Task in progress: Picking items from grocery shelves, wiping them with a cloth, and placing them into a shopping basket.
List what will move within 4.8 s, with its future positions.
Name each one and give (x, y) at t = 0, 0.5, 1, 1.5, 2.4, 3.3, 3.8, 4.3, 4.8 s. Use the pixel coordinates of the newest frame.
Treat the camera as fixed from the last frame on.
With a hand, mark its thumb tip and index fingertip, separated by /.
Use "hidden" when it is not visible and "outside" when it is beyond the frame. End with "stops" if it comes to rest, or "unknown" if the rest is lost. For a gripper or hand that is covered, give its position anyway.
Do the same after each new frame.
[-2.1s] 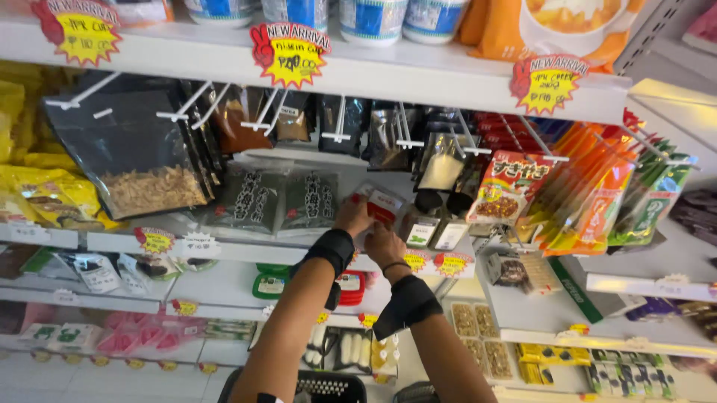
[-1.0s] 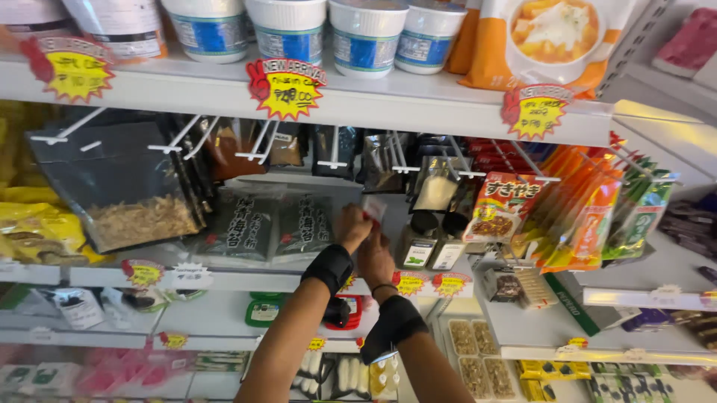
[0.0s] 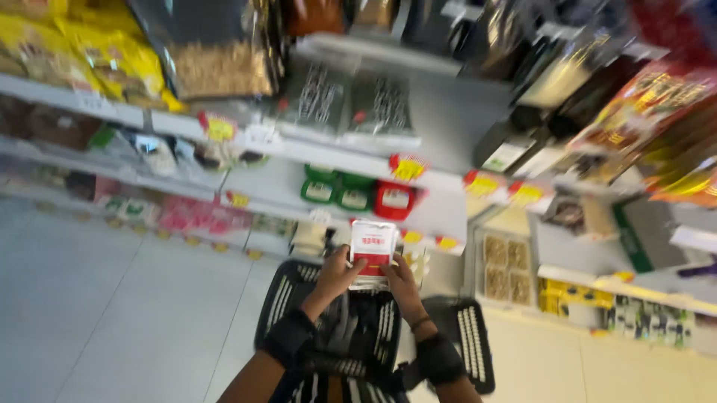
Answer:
red and white sachets: (372, 253) (328, 328) (297, 326) hidden hidden hidden hidden hidden hidden
dark green seaweed packet: (311, 95) (311, 95) (311, 95) (316, 96) (333, 106) (309, 285) (322, 317) (320, 280) (320, 280)
dark green seaweed packet: (381, 106) (381, 106) (381, 106) (373, 105) (394, 105) (347, 278) (345, 316) hidden hidden
left hand: (366, 261)/(358, 253) (325, 325)/(316, 325) (318, 229)/(315, 222) (324, 115)/(306, 99) (342, 105)/(319, 106) (303, 302)/(283, 269) (302, 322)/(289, 302) (243, 179)/(239, 169) (256, 133)/(241, 118)
right hand: (387, 268)/(387, 257) (342, 336)/(346, 336) (375, 249)/(369, 240) (382, 112)/(399, 94) (392, 109)/(412, 101) (352, 298)/(362, 282) (354, 340)/(357, 336) (318, 205)/(313, 198) (270, 116)/(275, 125)

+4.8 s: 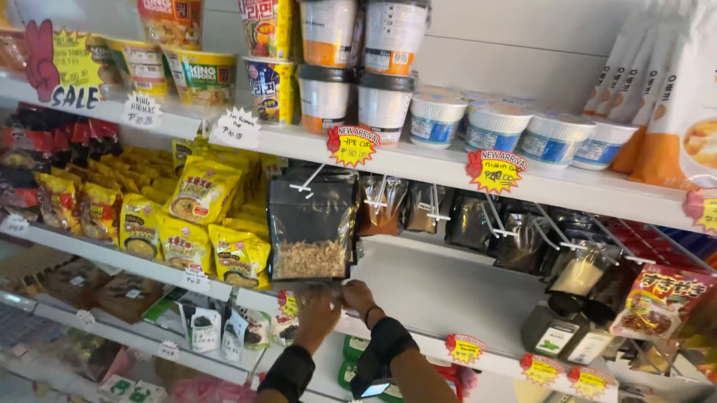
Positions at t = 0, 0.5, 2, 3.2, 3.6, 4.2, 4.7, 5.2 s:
dark green seaweed packet: (323, 293) (344, 286) outside outside outside outside outside outside
left hand: (339, 299)/(328, 286) (355, 296)/(352, 292) outside outside outside outside outside outside
right hand: (340, 285)/(342, 293) (370, 302)/(376, 299) outside outside outside outside outside outside

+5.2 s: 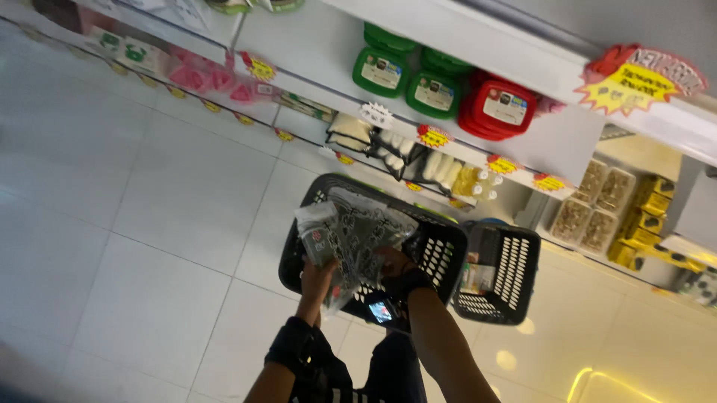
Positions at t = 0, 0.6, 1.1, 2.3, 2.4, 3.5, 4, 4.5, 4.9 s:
dark green seaweed packet: (367, 233) (325, 235) stops
dark green seaweed packet: (325, 251) (338, 239) (349, 295) (351, 353) (367, 367) (414, 400) outside (326, 393) (321, 299)
gray striped cloth: hidden (384, 257) (382, 247) (470, 338) (486, 328) (546, 378) (462, 366) (424, 369) outside
left hand: (336, 260)/(324, 251) (349, 253)/(342, 248) (361, 284)/(370, 260) (344, 398)/(358, 361) outside/(368, 375) outside/(340, 328) outside/(326, 367) outside/(333, 280) (301, 300)/(341, 259)
right hand: (377, 248)/(379, 252) (390, 253)/(388, 251) (379, 284)/(390, 255) (429, 380)/(458, 351) (441, 382)/(471, 353) outside/(493, 342) outside/(408, 373) outside/(393, 374) outside

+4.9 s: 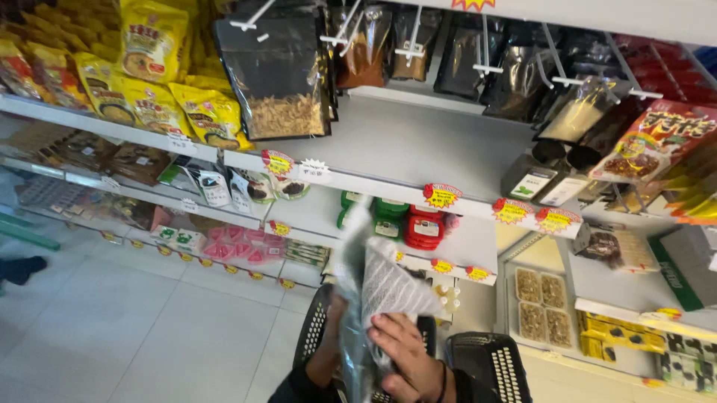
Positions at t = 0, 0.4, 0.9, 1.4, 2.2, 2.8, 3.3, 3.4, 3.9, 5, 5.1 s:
dark green seaweed packet: (352, 308) (359, 314) (349, 296) (387, 321) (381, 340) (370, 207) (349, 156) (341, 157) (331, 164) (313, 159) (317, 162)
gray striped cloth: (394, 291) (393, 279) (392, 299) (366, 277) hidden hidden hidden hidden hidden hidden hidden
left hand: (340, 300)/(360, 286) (349, 307)/(367, 281) (333, 292)/(347, 282) (381, 314)/(376, 279) (387, 337)/(364, 318) (358, 214)/(356, 194) (334, 182)/(334, 161) (328, 179)/(328, 161) (330, 176)/(323, 161) (308, 173)/(308, 172) (310, 176)/(311, 172)
right hand: (397, 372)/(384, 318) (397, 377)/(382, 320) (393, 376)/(370, 334) (404, 295)/(391, 286) (396, 344)/(390, 341) (398, 209)/(407, 192) (365, 166)/(377, 155) (359, 163)/(368, 154) (338, 161)/(342, 154) stops

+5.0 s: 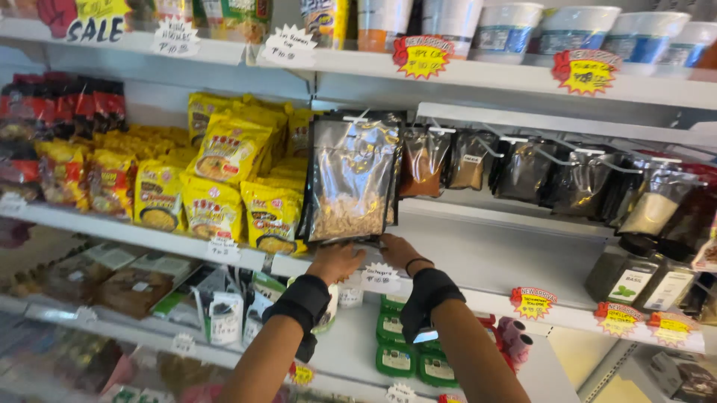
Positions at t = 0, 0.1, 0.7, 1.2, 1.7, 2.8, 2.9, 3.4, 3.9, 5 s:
dark green seaweed packet: outside outside outside outside outside outside (521, 400) (517, 359) (498, 320) (552, 330)
gray striped cloth: hidden hidden hidden hidden outside (559, 369) (546, 350) (546, 344) (541, 337) outside
left hand: (362, 253)/(358, 255) (362, 257)/(361, 255) outside outside outside outside outside/(506, 398) (491, 402)/(492, 382) (455, 361)/(464, 357) (527, 362)/(492, 305)
right hand: (383, 251)/(380, 240) (386, 252)/(381, 242) outside outside outside (553, 391)/(545, 378) (549, 382)/(540, 369) (525, 382)/(522, 359) (515, 393)/(509, 356) (546, 402)/(558, 370)

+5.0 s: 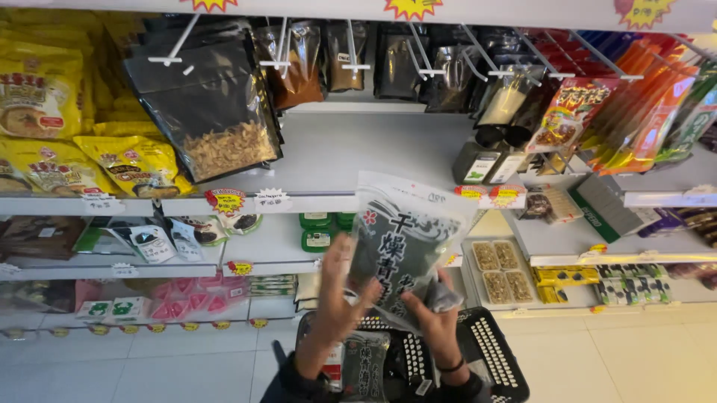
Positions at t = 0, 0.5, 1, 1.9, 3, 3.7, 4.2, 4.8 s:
dark green seaweed packet: (401, 252) (361, 285) (356, 299) (327, 277) (357, 325) (354, 170) (332, 151) (322, 154)
gray striped cloth: (444, 297) (392, 246) (368, 209) (359, 302) hidden hidden hidden hidden
left hand: (378, 284)/(349, 238) (355, 304)/(355, 272) (339, 302)/(354, 275) (317, 273)/(314, 256) (357, 350)/(345, 326) (342, 180)/(341, 164) (340, 185)/(334, 164) (329, 178)/(324, 158)
right hand: (404, 299)/(421, 265) (373, 307)/(367, 269) (377, 249)/(367, 224) (349, 346)/(348, 307) (377, 367)/(378, 335) (369, 174)/(371, 157) (348, 186)/(343, 171) (334, 186)/(328, 166)

